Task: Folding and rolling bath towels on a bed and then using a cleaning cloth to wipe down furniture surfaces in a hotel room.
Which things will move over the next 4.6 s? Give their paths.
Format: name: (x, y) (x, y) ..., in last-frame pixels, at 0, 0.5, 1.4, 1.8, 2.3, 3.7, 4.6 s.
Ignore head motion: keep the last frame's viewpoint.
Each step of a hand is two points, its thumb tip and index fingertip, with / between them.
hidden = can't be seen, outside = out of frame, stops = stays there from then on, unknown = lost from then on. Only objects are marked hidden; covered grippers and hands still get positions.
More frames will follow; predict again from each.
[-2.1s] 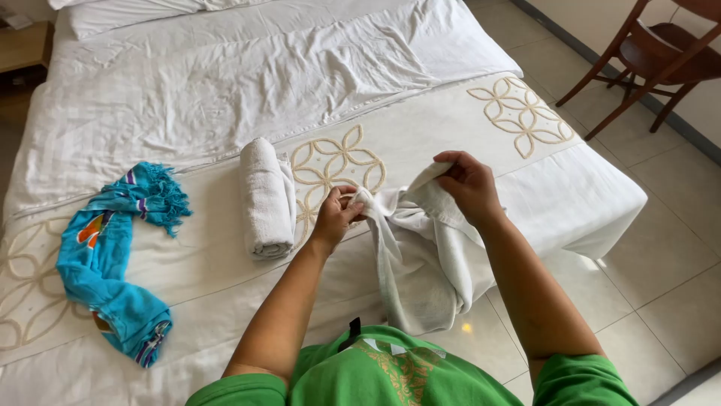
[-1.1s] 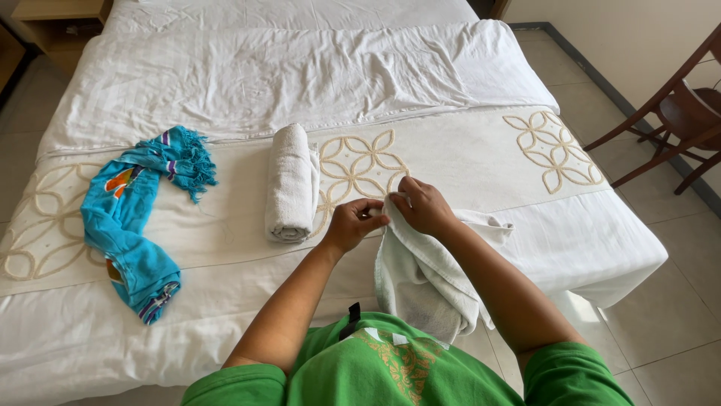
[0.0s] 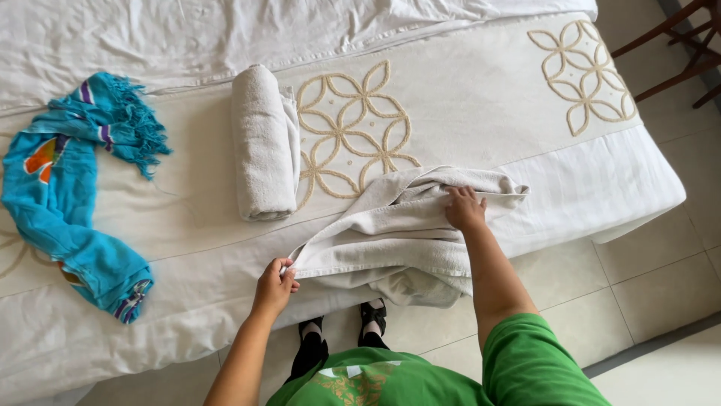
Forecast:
white bath towel: (394, 237) (413, 235) (606, 332) outside outside outside outside
left hand: (294, 269)/(292, 264) (313, 255)/(300, 238) (484, 170)/(486, 167) (603, 157)/(609, 156) (590, 157)/(598, 154) (599, 135)/(600, 126) outside
right hand: (451, 206)/(446, 186) (501, 206)/(518, 202) outside outside outside outside outside

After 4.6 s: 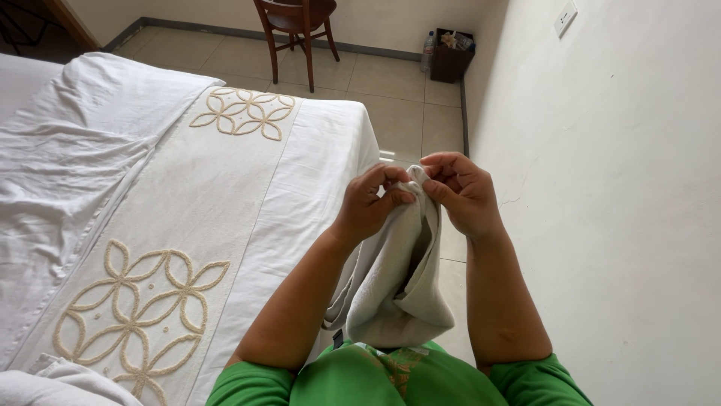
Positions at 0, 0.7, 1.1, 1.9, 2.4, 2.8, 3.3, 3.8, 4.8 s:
white bath towel: (400, 271) (383, 223) (373, 219) (414, 232) (410, 254) (395, 254) (411, 200) (291, 114) (263, 259)
left hand: (411, 196)/(405, 182) (358, 165)/(349, 158) (310, 155)/(304, 156) (345, 197)/(340, 187) (426, 197)/(425, 196) (407, 221)/(405, 203) (328, 217)/(324, 217) (61, 112)/(28, 112) (225, 314)/(199, 327)
right hand: (429, 181)/(427, 163) (441, 198)/(440, 176) (490, 198)/(477, 197) (517, 170)/(521, 168) (416, 218)/(432, 182) (437, 199)/(428, 186) (454, 138)/(452, 134) (431, 9)/outside (286, 219)/(287, 208)

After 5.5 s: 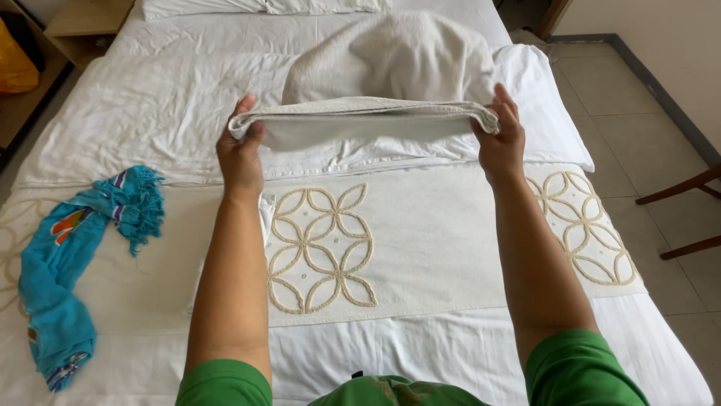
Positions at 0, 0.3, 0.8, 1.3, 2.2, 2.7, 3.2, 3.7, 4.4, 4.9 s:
white bath towel: (377, 85) (364, 140) (349, 189) (347, 239) (353, 252) (352, 241) (352, 223) (350, 221) (345, 227) (348, 215)
left hand: (260, 130)/(250, 110) (276, 209)/(273, 194) (284, 237)/(283, 225) (279, 340)/(288, 330) (299, 326)/(306, 321) (304, 330)/(311, 319) (301, 295)/(304, 289) (304, 297)/(308, 282) (326, 313)/(329, 298) (334, 282)/(334, 264)
right hand: (473, 119)/(476, 112) (460, 206)/(460, 193) (458, 233)/(458, 228) (427, 337)/(420, 330) (406, 332)/(399, 322) (393, 325)/(394, 315) (399, 286)/(398, 280) (392, 286)/(390, 276) (383, 296)/(379, 287) (364, 196)/(360, 187)

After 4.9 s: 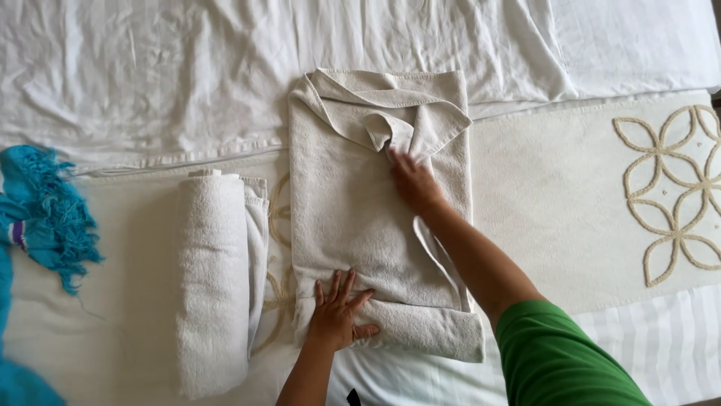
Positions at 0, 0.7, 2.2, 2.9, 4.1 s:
white bath towel: (381, 214) (388, 211) (383, 227) (384, 259) (374, 314)
left hand: (378, 332)/(369, 290) (378, 318)/(370, 283) (373, 340)/(364, 292) (313, 357)/(326, 323) outside/(348, 403)
right hand: (401, 178)/(393, 162) (499, 65)/(516, 41) (460, 280)/(477, 253) (439, 364)/(431, 338) (419, 385)/(409, 346)

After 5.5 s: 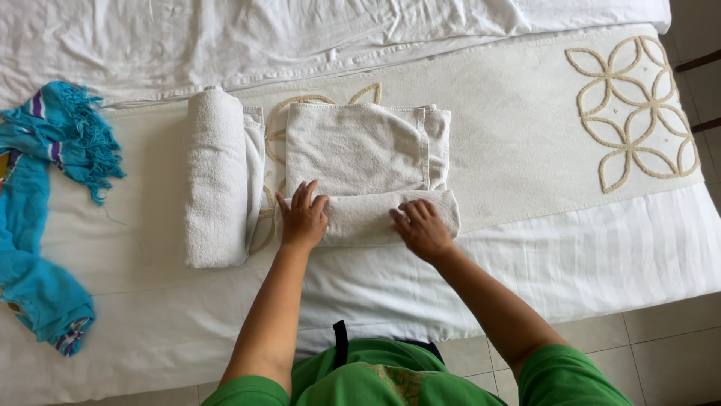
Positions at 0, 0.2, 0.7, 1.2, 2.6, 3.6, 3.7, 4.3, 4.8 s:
white bath towel: (367, 189) (367, 189) (368, 190) (367, 174) (283, 171) stops
rolled white bath towel: (220, 178) (220, 178) (220, 178) (220, 178) (217, 174) (207, 183) stops
turquoise fringed cloth: (22, 203) (22, 203) (22, 203) (22, 203) (22, 203) (22, 203) (22, 203) (93, 235) (268, 328)
left hand: (322, 217)/(329, 201) (323, 215)/(324, 206) (316, 242)/(288, 217) (343, 241)/(327, 225) (221, 226)/(186, 203) (145, 281)/(136, 272) (84, 297)/(62, 296) (151, 309)/(158, 299) outside
right hand: (398, 223)/(392, 202) (395, 229)/(375, 205) (394, 211)/(393, 177) (389, 206)/(392, 153) (293, 178)/(306, 147) (191, 233)/(190, 200) (166, 260)/(160, 234) (153, 335)/(143, 296) (339, 351)/(334, 336)

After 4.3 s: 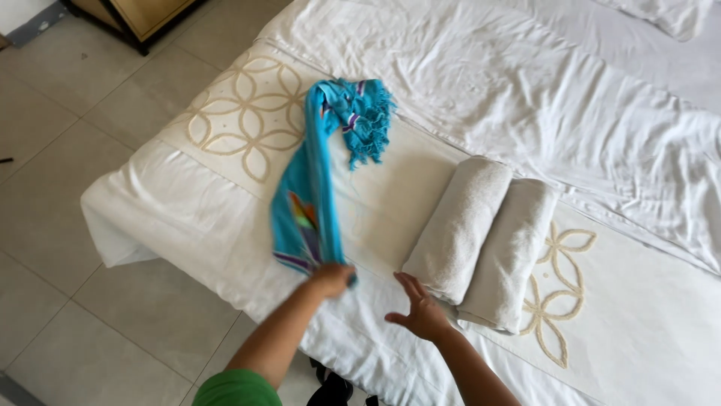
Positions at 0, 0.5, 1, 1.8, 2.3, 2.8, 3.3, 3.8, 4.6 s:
turquoise fringed cloth: (313, 186) (448, 380) outside outside outside outside outside outside outside
left hand: (348, 279)/(353, 275) outside outside outside outside outside unknown
right hand: (388, 312)/(394, 275) outside outside outside outside unknown

